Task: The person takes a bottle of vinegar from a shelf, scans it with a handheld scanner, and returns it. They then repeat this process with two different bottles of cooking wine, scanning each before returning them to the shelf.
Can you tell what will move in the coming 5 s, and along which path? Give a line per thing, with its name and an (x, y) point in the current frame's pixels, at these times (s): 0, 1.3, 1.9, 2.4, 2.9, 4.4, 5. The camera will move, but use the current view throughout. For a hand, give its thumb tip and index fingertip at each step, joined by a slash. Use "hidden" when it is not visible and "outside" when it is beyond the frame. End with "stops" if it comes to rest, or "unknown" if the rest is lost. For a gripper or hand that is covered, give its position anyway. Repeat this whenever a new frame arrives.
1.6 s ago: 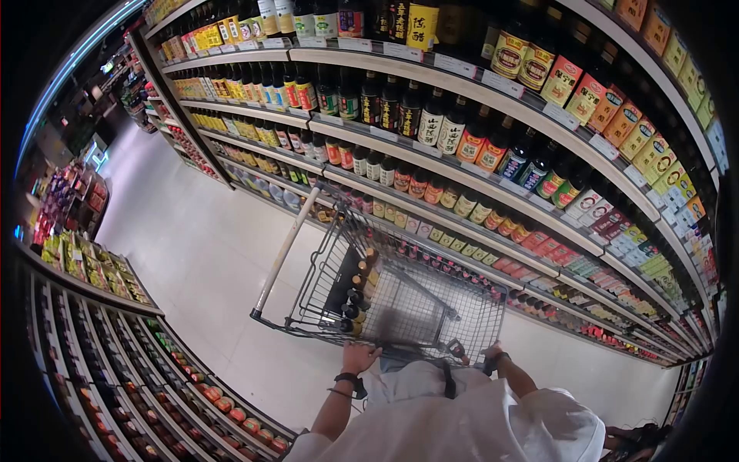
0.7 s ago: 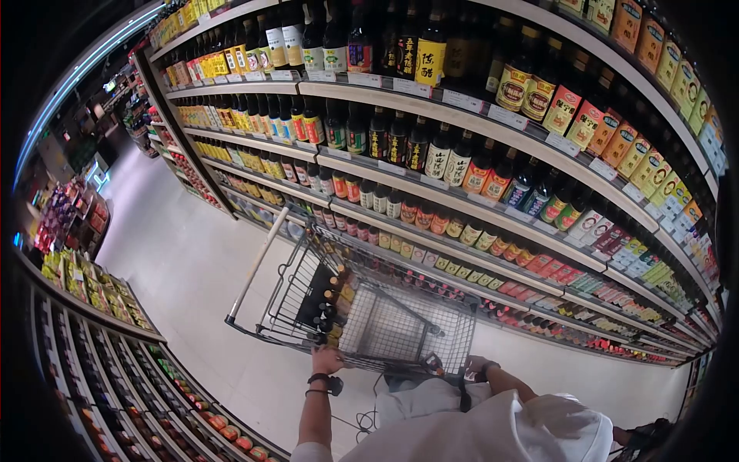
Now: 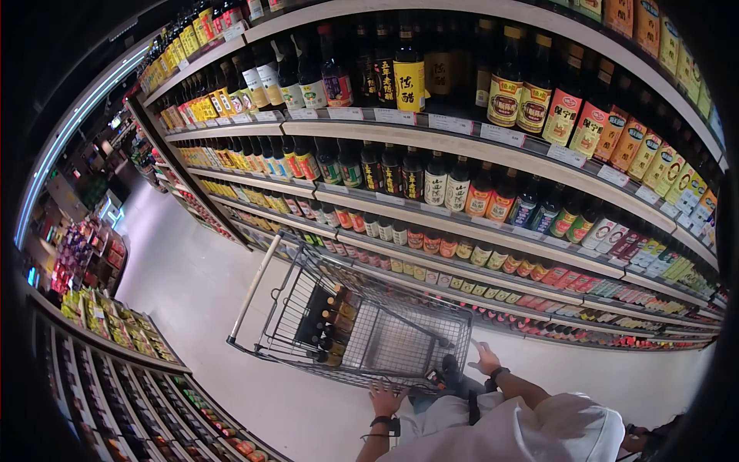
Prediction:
dark vinegar bottle with yellow label: (330, 358) (330, 358) (330, 358) (330, 358) (284, 281) (318, 244) (338, 252)
metal wire shopping cart: (364, 326) (342, 307) stops
left hand: (405, 393)/(392, 385) (387, 365)/(385, 367) (354, 364)/(349, 359) (335, 345)/(332, 345) (300, 326)/(289, 323) (329, 285)/(328, 286) (346, 275)/(354, 265)
right hand: (468, 367)/(472, 344) (454, 341)/(446, 335) (436, 350)/(437, 347) (435, 348)/(433, 345) (420, 351)/(431, 340) (388, 304)/(378, 309) (389, 291)/(369, 297)

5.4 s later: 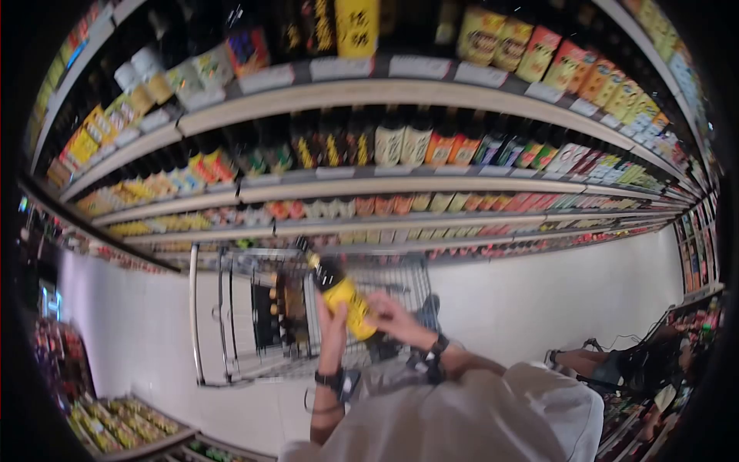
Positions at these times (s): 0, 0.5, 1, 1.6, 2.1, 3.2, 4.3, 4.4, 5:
dark vinegar bottle with yellow label: (342, 297) (340, 350) (329, 350) (329, 362) (334, 362) (321, 330) (308, 339) (308, 339) (327, 342)
black and orange handheld barcode scanner: hidden hidden hidden hidden hidden (384, 306) (379, 342) (378, 341) (387, 314)
left hand: (341, 302)/(330, 283) (326, 340)/(337, 335) (316, 341)/(336, 340) (319, 355)/(339, 355) (318, 349)/(335, 348) (286, 324)/(317, 316) (267, 335)/(307, 327) (268, 334)/(307, 327) (291, 332)/(325, 332)
right hand: (367, 320)/(364, 299) (387, 311)/(390, 311) (400, 338)/(399, 328) (399, 332)/(402, 322) (400, 332)/(399, 328) (396, 283)/(377, 308) (385, 357)/(380, 344) (384, 356)/(380, 343) (384, 318)/(386, 313)

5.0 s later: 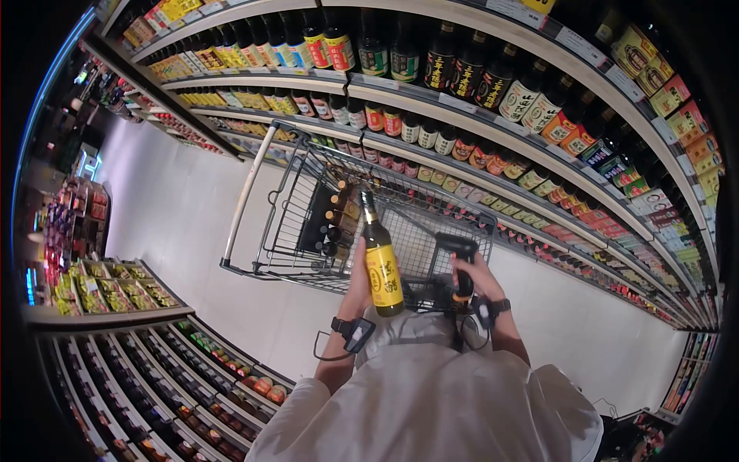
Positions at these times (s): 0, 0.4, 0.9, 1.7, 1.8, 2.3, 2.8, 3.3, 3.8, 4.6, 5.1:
dark vinegar bottle with yellow label: (381, 264) (399, 280) (396, 280) (416, 278) (423, 279) (499, 226) (654, 33) (613, 15) (597, 9) (590, 5) outside
black and orange handheld barcode scanner: (458, 259) (456, 278) (452, 290) hidden hidden hidden (444, 288) stops
left hand: (357, 239)/(392, 252) (379, 254)/(410, 268) (379, 253)/(412, 269) (414, 252)/(433, 275) (424, 253)/(437, 266) (434, 258)/(441, 257) (387, 296)/(379, 291) stops
right hand: (451, 262)/(453, 258) (457, 272)/(455, 272) (456, 289)/(456, 284) (460, 243)/(448, 239) (435, 252)/(437, 247) (533, 192)/(535, 195) unknown

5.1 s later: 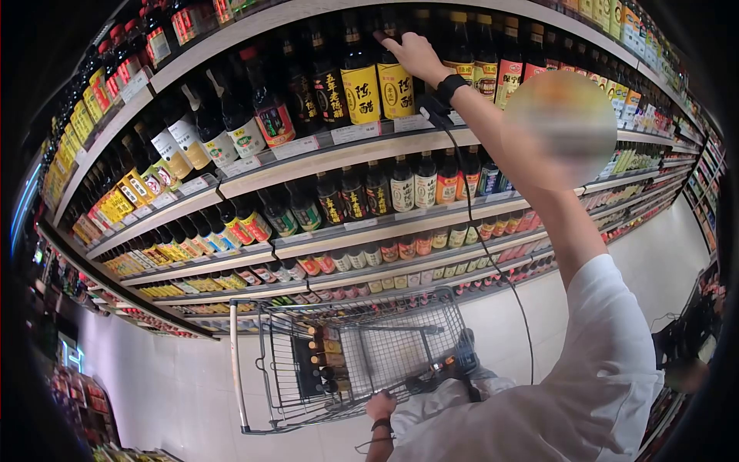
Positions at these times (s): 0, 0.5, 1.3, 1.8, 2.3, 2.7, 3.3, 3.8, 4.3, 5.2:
dark vinegar bottle with yellow label: (336, 386) (336, 386) (336, 386) (336, 384) (339, 381) (374, 364) (391, 381) (378, 389) (388, 373) (453, 345)
black and orange handheld barcode scanner: (445, 364) (445, 364) (445, 364) (445, 364) (445, 364) hidden hidden hidden (427, 339) (493, 315)
left hand: (393, 396)/(388, 396) (395, 396)/(388, 396) (322, 384)/(313, 385) (327, 388)/(323, 383) (332, 383)/(330, 381) (335, 358)/(335, 347) (363, 373)/(387, 365) (352, 378)/(377, 376) (368, 364)/(386, 354) (437, 334)/(447, 316)
right hand: (377, 41)/(403, 52) (420, 124)/(421, 106) (449, 357)/(453, 357) (451, 356)/(455, 356) (438, 347)/(441, 345) (396, 378)/(385, 363) (419, 380)/(410, 380) (439, 367)/(447, 363) (445, 345)/(440, 336) (511, 317)/(490, 311)

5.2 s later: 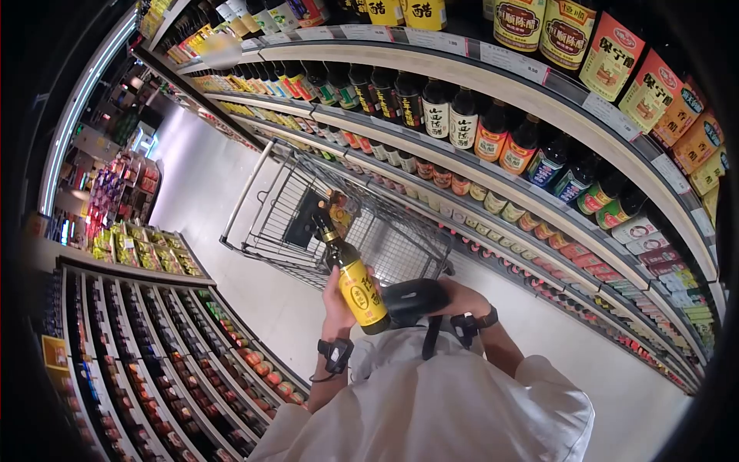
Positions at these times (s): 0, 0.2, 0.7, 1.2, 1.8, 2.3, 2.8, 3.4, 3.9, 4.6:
dark vinegar bottle with yellow label: (357, 286) (359, 283) (360, 280) (349, 284) (344, 295) (331, 293) (297, 283) (290, 295) (290, 301) (305, 287)
black and orange handheld barcode scanner: (416, 299) (417, 300) (427, 291) (424, 282) (415, 305) (400, 308) (374, 263) hidden hidden hidden
left hand: (332, 264)/(362, 259) (356, 262)/(359, 261) (337, 260)/(355, 257) (321, 267)/(351, 258) (319, 282)/(341, 257) (313, 280)/(343, 262) (283, 271)/(300, 258) (282, 284)/(298, 274) (279, 289)/(295, 281) (303, 275)/(306, 265)
right hand: (424, 317)/(418, 293) (430, 320)/(422, 301) (440, 306)/(436, 290) (434, 301)/(429, 275) (430, 318)/(417, 298) (415, 322)/(401, 301) (379, 285)/(375, 275) (415, 276)/(413, 281) (416, 275)/(412, 280) (335, 241)/(329, 241)

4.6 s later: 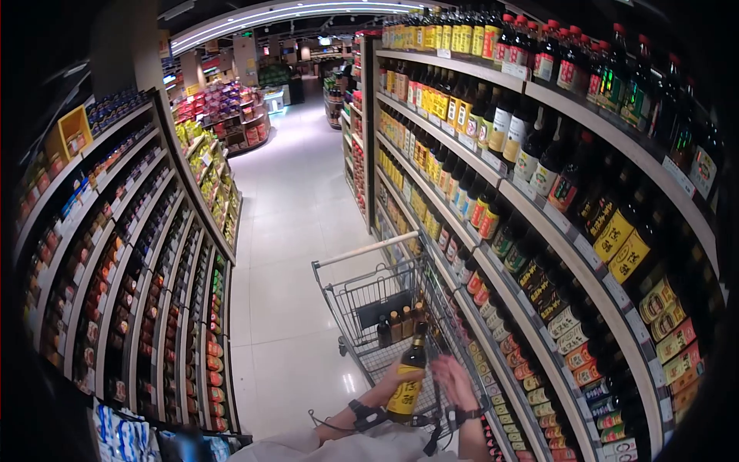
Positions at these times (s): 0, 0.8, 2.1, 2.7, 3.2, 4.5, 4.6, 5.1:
dark vinegar bottle with yellow label: (408, 381) (492, 358) (668, 278) (657, 274) (648, 272) stops
left hand: (420, 373)/(419, 365) (466, 403)/(477, 375) (382, 399)/(383, 382) (377, 400)/(378, 390) (381, 402)/(378, 393) (379, 406)/(378, 398) (377, 406)/(377, 399) (374, 400)/(376, 395)
right hand: (452, 363)/(441, 358) (550, 305)/(532, 296) (693, 251)/(698, 246) (671, 244)/(688, 238) (669, 240)/(671, 241) (627, 328)/(631, 324) (563, 367)/(567, 358) (435, 434)/(440, 437)

